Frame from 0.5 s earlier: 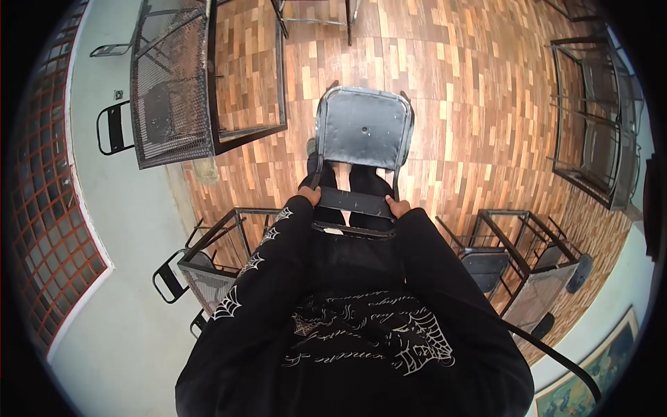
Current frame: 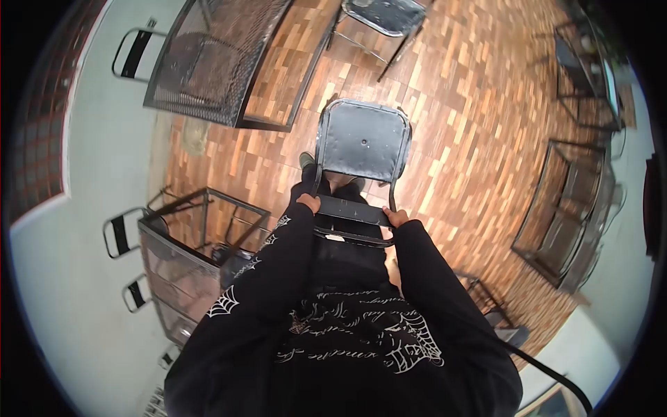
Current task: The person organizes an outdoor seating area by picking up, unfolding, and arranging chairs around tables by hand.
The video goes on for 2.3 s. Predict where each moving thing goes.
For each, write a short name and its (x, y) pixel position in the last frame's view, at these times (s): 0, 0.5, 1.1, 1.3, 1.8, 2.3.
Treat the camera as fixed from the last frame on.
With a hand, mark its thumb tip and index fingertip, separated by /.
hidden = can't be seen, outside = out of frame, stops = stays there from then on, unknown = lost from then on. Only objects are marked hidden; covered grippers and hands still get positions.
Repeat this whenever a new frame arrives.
black metal chair with padded seat: (362, 160) (317, 117) (313, 88) (310, 84) (308, 78) (307, 73)
left hand: (319, 195)/(312, 207) (311, 175)/(314, 192) (339, 135)/(347, 145) (336, 126)/(348, 135) (332, 114)/(340, 124) (331, 111)/(341, 116)
right hand: (383, 206)/(389, 220) (368, 136)/(385, 141) (360, 73)/(376, 71) (359, 66)/(373, 62) (353, 58)/(369, 56) (349, 53)/(366, 50)

